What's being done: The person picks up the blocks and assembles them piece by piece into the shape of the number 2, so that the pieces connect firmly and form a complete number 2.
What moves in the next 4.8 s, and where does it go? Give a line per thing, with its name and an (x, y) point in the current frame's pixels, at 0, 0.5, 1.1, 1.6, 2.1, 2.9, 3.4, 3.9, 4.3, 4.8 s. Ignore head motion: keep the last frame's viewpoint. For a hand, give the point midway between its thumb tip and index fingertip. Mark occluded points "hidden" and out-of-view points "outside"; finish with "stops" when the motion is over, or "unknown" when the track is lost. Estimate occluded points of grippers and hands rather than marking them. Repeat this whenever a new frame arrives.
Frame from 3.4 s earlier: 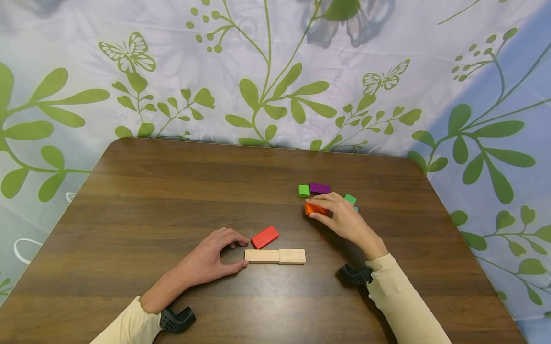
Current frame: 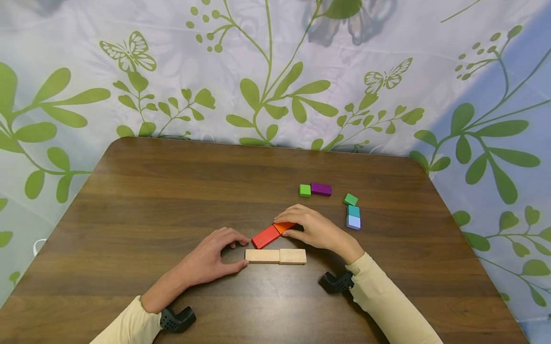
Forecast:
right hand: (282, 230) (282, 231) (282, 233) (282, 232) (282, 232) (282, 231) (286, 228) (290, 224) (293, 219) (300, 211)

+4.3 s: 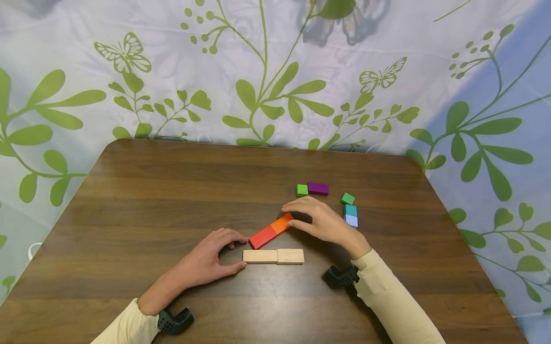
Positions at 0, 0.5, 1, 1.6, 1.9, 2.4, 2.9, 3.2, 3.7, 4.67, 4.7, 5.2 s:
dark green cube: (348, 199) (348, 199) (348, 199) (348, 199) (348, 199) (348, 199) (347, 198) (347, 198) (346, 197) (339, 192) (338, 192) (332, 194)
right hand: (290, 219) (296, 210) (307, 202) (327, 193) (338, 191) (348, 190) (348, 196) (348, 196) (347, 195) (341, 191) (341, 191) (333, 194)

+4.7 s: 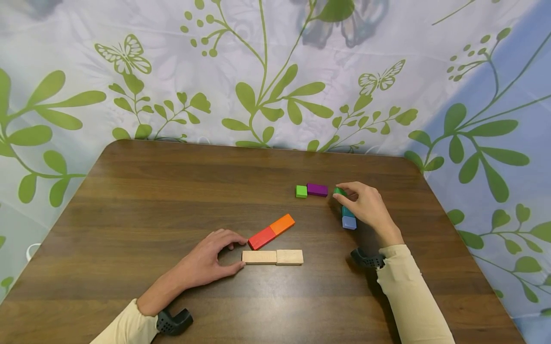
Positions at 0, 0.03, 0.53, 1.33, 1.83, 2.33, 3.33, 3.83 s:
dark green cube: (338, 193) (337, 193) (331, 195) (318, 202) (311, 205) (306, 209) (298, 210) (296, 211)
right hand: (340, 192) (340, 192) (332, 195) (320, 203) (313, 207) (307, 211) (303, 213) (301, 212)

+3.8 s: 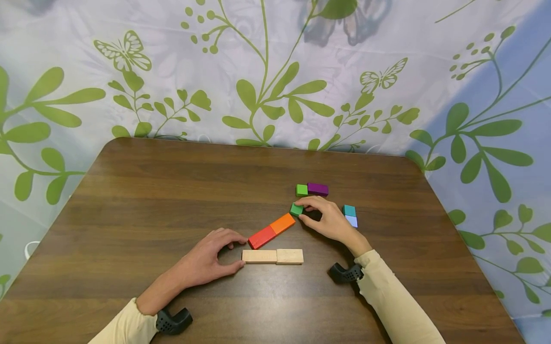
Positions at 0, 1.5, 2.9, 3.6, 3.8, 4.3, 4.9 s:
left hand: (250, 254) (250, 254) (258, 205) (273, 190) (272, 191) (269, 193) (269, 195)
right hand: (301, 212) (300, 214) (302, 212) (310, 200) (311, 195) (310, 190) (307, 191)

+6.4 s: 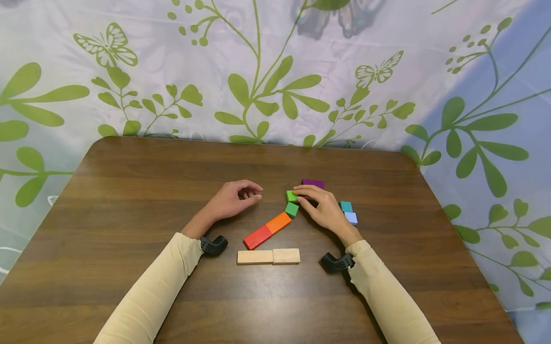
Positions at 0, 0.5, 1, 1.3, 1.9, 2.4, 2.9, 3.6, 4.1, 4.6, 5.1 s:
right hand: (299, 197) (299, 198) (299, 198) (300, 197) (303, 193) (318, 186) (328, 190) (342, 196) (347, 203) (346, 207) (344, 194)

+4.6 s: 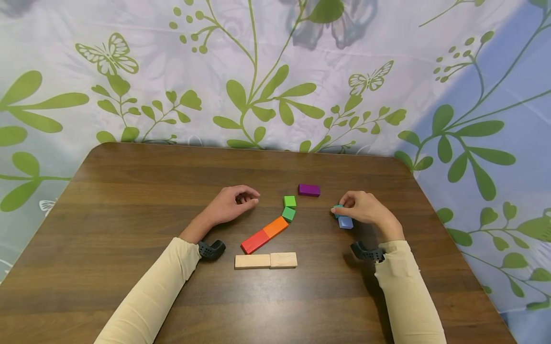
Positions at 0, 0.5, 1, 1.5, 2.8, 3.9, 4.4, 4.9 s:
teal cube: (339, 209) (337, 200) (325, 190) (310, 185) (289, 186) (282, 189) stops
right hand: (341, 210) (340, 198) (329, 189) (312, 184) (290, 184) (287, 185) stops

